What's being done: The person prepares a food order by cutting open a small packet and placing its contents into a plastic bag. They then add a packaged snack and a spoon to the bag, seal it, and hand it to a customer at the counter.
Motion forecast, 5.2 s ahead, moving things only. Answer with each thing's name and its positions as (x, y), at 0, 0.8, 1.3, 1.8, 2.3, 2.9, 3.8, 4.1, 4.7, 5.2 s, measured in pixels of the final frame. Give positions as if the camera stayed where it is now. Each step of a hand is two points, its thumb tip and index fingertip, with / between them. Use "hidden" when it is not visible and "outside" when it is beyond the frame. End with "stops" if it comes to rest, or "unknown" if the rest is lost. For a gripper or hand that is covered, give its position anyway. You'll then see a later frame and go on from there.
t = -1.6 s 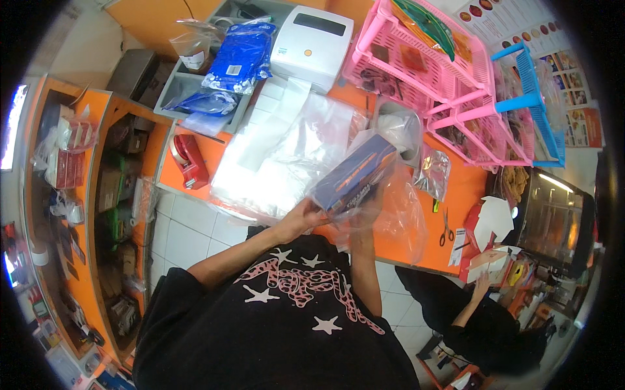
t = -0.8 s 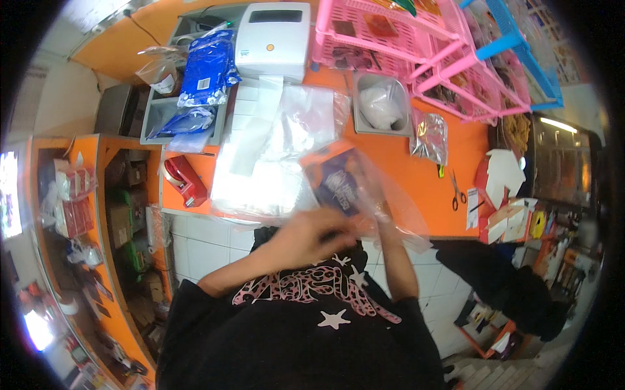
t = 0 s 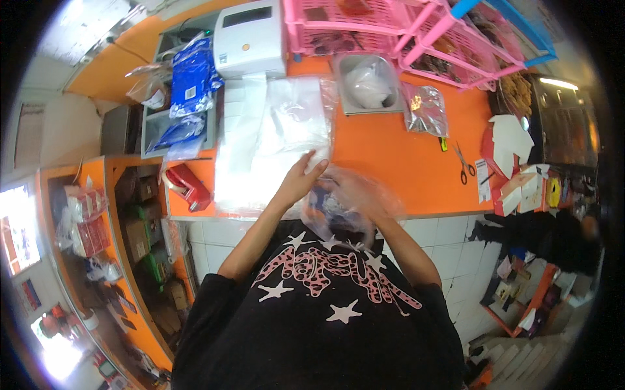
blue and orange food box: (334, 207) (396, 185) (396, 185) (396, 185) (396, 185) (396, 185) (394, 189) (395, 189) (390, 187) (390, 187)
clear plastic carrier bag: (350, 205) (404, 197) (409, 198) (409, 198) (401, 186) (403, 192) (410, 194) (408, 190) (396, 191) (396, 191)
white paper receipt: (483, 180) (483, 180) (475, 168) (453, 153) (411, 226) (406, 209) (382, 189) stops
clear packet of black spoons: (334, 44) (334, 44) (334, 44) (334, 44) (334, 44) (334, 44) (334, 44) (334, 44) (318, 43) (316, 45)
left hand: (326, 166)/(318, 156) (342, 172)/(336, 169) (368, 206)/(341, 177) (366, 203)/(353, 195) (391, 209)/(358, 178) (425, 220)/(407, 183) (376, 197)/(361, 189) (373, 196)/(358, 180) (347, 195)/(338, 189) (340, 153)/(333, 150)
right hand: (324, 188)/(322, 173) (458, 226)/(456, 220) (472, 175)/(483, 168) (454, 148)/(459, 142) (409, 225)/(401, 208) (383, 191)/(371, 187) (411, 212)/(407, 200) (428, 126)/(418, 121) (316, 55)/(321, 28) (314, 55)/(314, 49)

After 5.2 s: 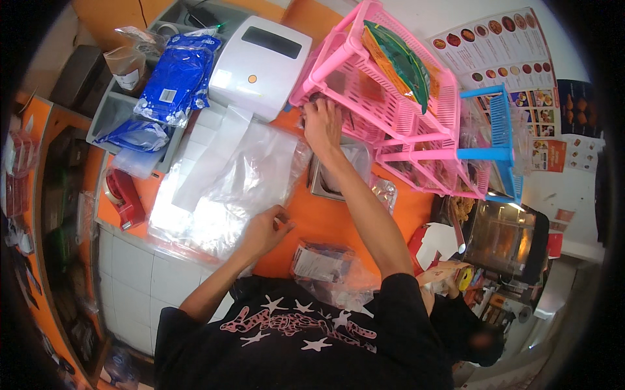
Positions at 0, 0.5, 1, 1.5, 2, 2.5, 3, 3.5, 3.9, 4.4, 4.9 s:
clear plastic carrier bag: (334, 274) (334, 274) (334, 274) (334, 274) (334, 274) (334, 274) (340, 275) (326, 269) (331, 266) (344, 283) (347, 288)
clear packet of black spoons: (314, 105) (329, 134) (334, 129) (335, 145) (309, 156) (308, 122) (303, 131) stops
black plastic spoon: hidden hidden hidden hidden (339, 171) (385, 200) (402, 309) (335, 278) (331, 264) (356, 290) (334, 272)
left hand: (291, 225)/(284, 217) (323, 144)/(321, 144) (338, 138)/(335, 136) (342, 160)/(344, 160) (312, 176)/(306, 184) (313, 137)/(299, 112) (343, 302)/(346, 283) (322, 294)/(322, 292) (329, 307)/(329, 307) (319, 298)/(317, 296) (366, 296)/(361, 288)
right hand: (308, 114)/(310, 108) (357, 147)/(366, 145) (376, 158)/(374, 157) (342, 166)/(334, 169) (348, 174)/(342, 177) (375, 219)/(374, 212) (383, 301)/(387, 297) (344, 277)/(342, 272) (339, 252)/(333, 245) (376, 307)/(377, 297) (378, 281)/(391, 260)

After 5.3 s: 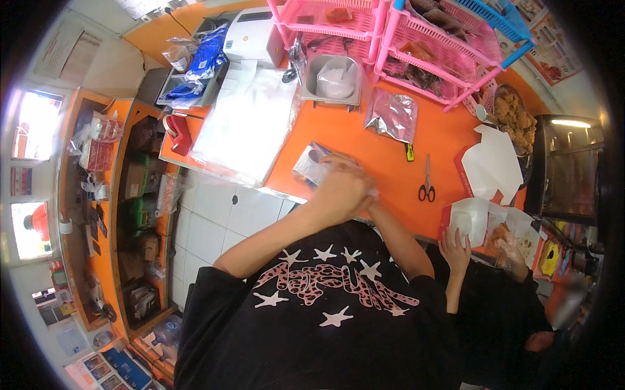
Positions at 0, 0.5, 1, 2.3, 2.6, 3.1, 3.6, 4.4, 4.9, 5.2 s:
blue and orange food box: (322, 169) (330, 175) (337, 183) (293, 168) (302, 167) (317, 173) (313, 170) (300, 169) stops
clear plastic carrier bag: (330, 170) (324, 166) (324, 167) (294, 163) (291, 170) (285, 173) (289, 173) (285, 159) (280, 167) (279, 168)
small red twist tie: hidden hidden hidden hidden hidden (366, 60) (297, 163) (288, 163) (297, 161) (297, 160)
left hand: (373, 199)/(365, 185) (349, 193)/(342, 173) (344, 157)/(338, 162) (296, 166)/(296, 160) (290, 175)/(290, 166) (293, 174)/(293, 166) (286, 169)/(292, 163) (290, 156)/(285, 161) (289, 165)/(290, 164) (287, 166)/(291, 163)
right hand: (322, 185)/(320, 164) (317, 165)/(319, 154) (376, 147)/(373, 130) (346, 92)/(344, 84) (341, 76)/(343, 75) (362, 60)/(368, 65) (301, 165)/(300, 162) (285, 173)/(285, 166) (304, 157)/(304, 156) (299, 158)/(300, 159)

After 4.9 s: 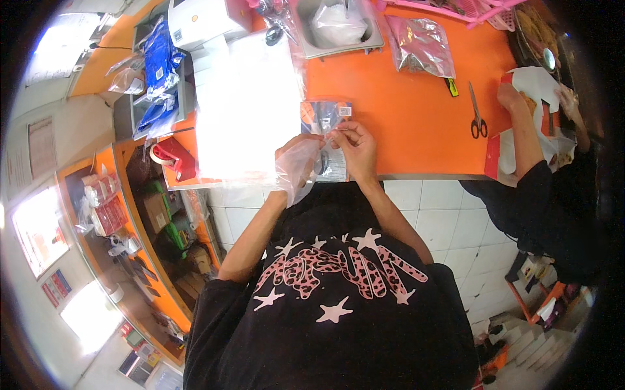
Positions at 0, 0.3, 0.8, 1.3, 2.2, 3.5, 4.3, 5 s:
blue and orange food box: (328, 136) (327, 138) (328, 138) (327, 138) (326, 139) (167, 225) (101, 254) (107, 260)
clear plastic carrier bag: (311, 154) (310, 155) (311, 155) (311, 155) (312, 147) (134, 219) (86, 248) (100, 265)
white paper receipt: hidden hidden hidden hidden hidden (164, 229) (101, 263) hidden
small red twist tie: (328, 137) (328, 136) (327, 138) (327, 138) (322, 139) hidden (84, 246) hidden
left hand: (321, 148)/(321, 145) (320, 150)/(323, 144) (321, 147)/(323, 144) (320, 146)/(323, 144) (320, 148)/(320, 145) (189, 254)/(189, 231) (145, 255)/(147, 249) (107, 273)/(108, 272)
right hand: (334, 130)/(333, 128) (329, 133)/(329, 133) (330, 136)/(330, 134) (329, 133)/(330, 133) (326, 139)/(328, 139) (117, 189)/(129, 191) (83, 246)/(83, 245) (97, 256)/(95, 254)

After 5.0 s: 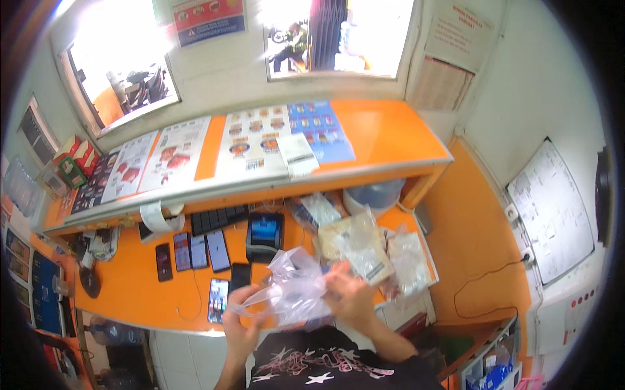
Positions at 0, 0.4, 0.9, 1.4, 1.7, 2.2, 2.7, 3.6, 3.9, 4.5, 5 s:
blue and orange food box: (303, 310) (292, 304) (279, 297) (274, 285) (316, 268) (349, 121) (338, 111) (345, 107) (345, 107) (345, 107) hidden
clear plastic carrier bag: (293, 291) (272, 290) (266, 285) (268, 273) (306, 254) (350, 105) (342, 96) (346, 93) (346, 93) (346, 93) hidden
left hand: (272, 309)/(262, 293) (277, 294)/(280, 283) (275, 296)/(279, 286) (276, 277)/(279, 264) (286, 261)/(281, 235) (274, 326)/(272, 325) (245, 339)/(244, 336) (244, 332)/(249, 336) (244, 331)/(250, 332) (263, 345)/(264, 347) (302, 352)/(295, 349)
right hand: (323, 292)/(326, 285) (286, 299)/(285, 287) (282, 274)/(281, 268) (280, 277)/(275, 260) (325, 251)/(321, 241) (352, 94)/(356, 96) (353, 122)/(369, 101) (357, 122)/(379, 115) (357, 124)/(379, 116) (394, 179)/(394, 174) outside

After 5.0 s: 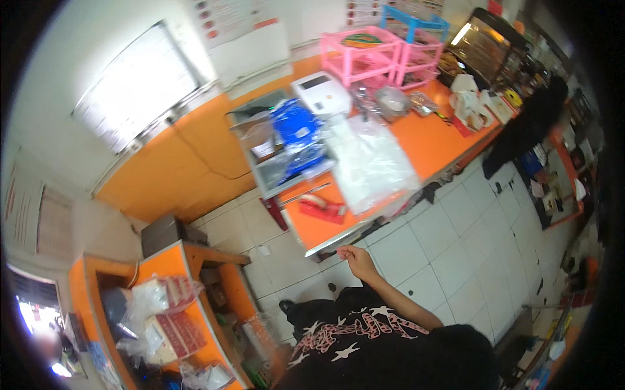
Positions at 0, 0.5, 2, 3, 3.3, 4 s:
clear plastic carrier bag: hidden (375, 171) (446, 126) (464, 139) (461, 148) (470, 140)
left hand: (290, 343)/(289, 348) (369, 168)/(368, 166) (430, 104)/(431, 105) (458, 140)/(455, 137) (455, 142)/(454, 144) (463, 131)/(453, 136)
right hand: (344, 254)/(337, 251) (385, 192)/(387, 186) (463, 132)/(438, 133) (471, 138)/(473, 141) (465, 145)/(462, 149) (472, 131)/(472, 132)

